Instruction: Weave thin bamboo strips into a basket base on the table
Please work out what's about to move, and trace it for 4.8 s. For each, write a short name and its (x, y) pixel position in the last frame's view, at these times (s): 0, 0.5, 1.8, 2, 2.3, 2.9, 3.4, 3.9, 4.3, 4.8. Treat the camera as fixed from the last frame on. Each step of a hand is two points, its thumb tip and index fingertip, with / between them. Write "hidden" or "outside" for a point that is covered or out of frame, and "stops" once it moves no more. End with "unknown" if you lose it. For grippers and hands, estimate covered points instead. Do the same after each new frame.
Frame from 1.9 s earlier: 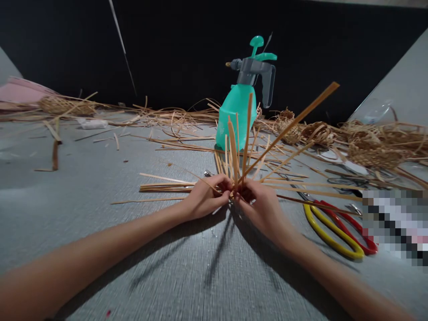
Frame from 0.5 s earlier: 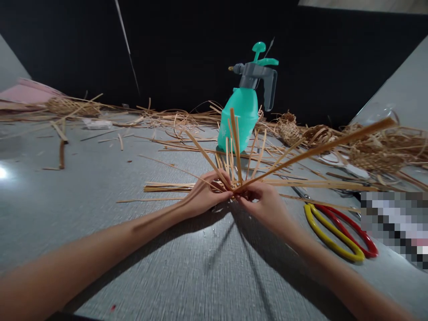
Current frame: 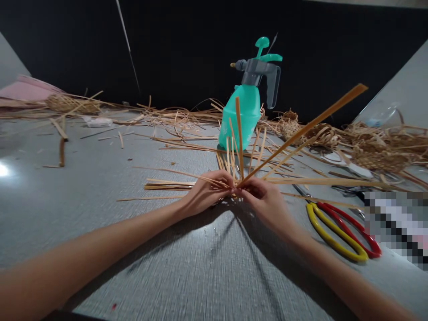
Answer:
left hand: (238, 193)/(234, 189) (234, 189)/(234, 187) (236, 192)/(232, 191) (235, 193)/(231, 192) (237, 195)/(231, 193) (234, 194)/(233, 193) (235, 194)/(234, 193) (238, 192)/(244, 188) (237, 192)/(251, 192) (239, 195)/(245, 179)
right hand: (237, 191)/(236, 194) (236, 191)/(236, 194) (235, 192)/(234, 194) (234, 192)/(236, 197) (237, 191)/(235, 194) (235, 194)/(236, 188) (240, 191)/(235, 193) (245, 189)/(244, 178) (244, 188)/(242, 182) (242, 187)/(245, 178)

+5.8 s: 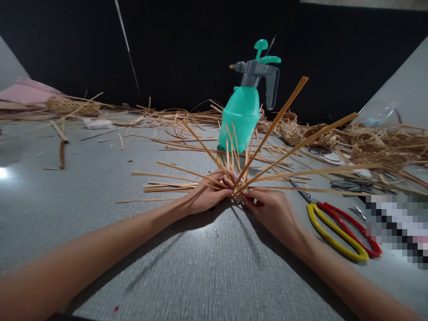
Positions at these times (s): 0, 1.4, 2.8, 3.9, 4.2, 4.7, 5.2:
left hand: (236, 193)/(236, 185) (238, 193)/(231, 192) (241, 184)/(237, 187) (233, 182)/(229, 185) stops
right hand: (245, 197)/(239, 203) (240, 188)/(239, 191) unknown

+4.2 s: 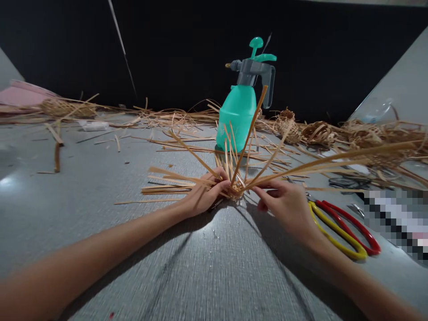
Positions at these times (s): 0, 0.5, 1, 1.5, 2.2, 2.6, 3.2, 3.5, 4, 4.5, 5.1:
left hand: (231, 182)/(227, 186) (230, 183)/(228, 187) (232, 184)/(228, 187) (234, 187)/(233, 189) (235, 187)/(233, 190) (236, 198)/(235, 196) (237, 194)/(235, 195) (240, 195)/(243, 194) (245, 198)/(256, 190) (246, 202)/(246, 201) (242, 198)/(247, 202)
right hand: (251, 189)/(246, 190) (240, 198)/(233, 197) (242, 197)/(234, 198) (234, 189)/(233, 188) (230, 196)/(239, 193) (233, 195)/(239, 193) (233, 195)/(232, 195) (234, 195)/(231, 196) (236, 198)/(236, 201) (235, 201)/(238, 197) (235, 199)/(235, 196)

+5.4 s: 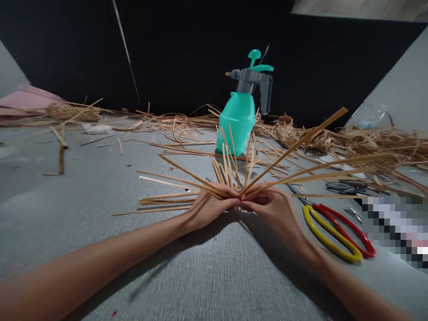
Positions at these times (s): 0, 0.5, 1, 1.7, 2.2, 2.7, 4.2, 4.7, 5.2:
woven bamboo strip basket base: (239, 194) (239, 195) (240, 194) (241, 194) (241, 192) (240, 194) (240, 197) (234, 199) (256, 189)
slim metal weaving tool: (356, 216) (356, 216) (356, 216) (369, 227) (372, 230) hidden (262, 205) (260, 207) hidden
left hand: (240, 202)/(244, 201) (238, 199)/(243, 200) (241, 198)/(243, 199) (240, 198)/(242, 198) (239, 198)/(242, 199) (239, 199)/(242, 199) (245, 206)/(244, 202) (197, 200)/(204, 181) (216, 250)/(218, 248)
right hand: (237, 200)/(241, 199) (246, 199)/(246, 209) (244, 218)/(254, 239) (271, 230)/(282, 245) (338, 206)/(342, 208) unknown

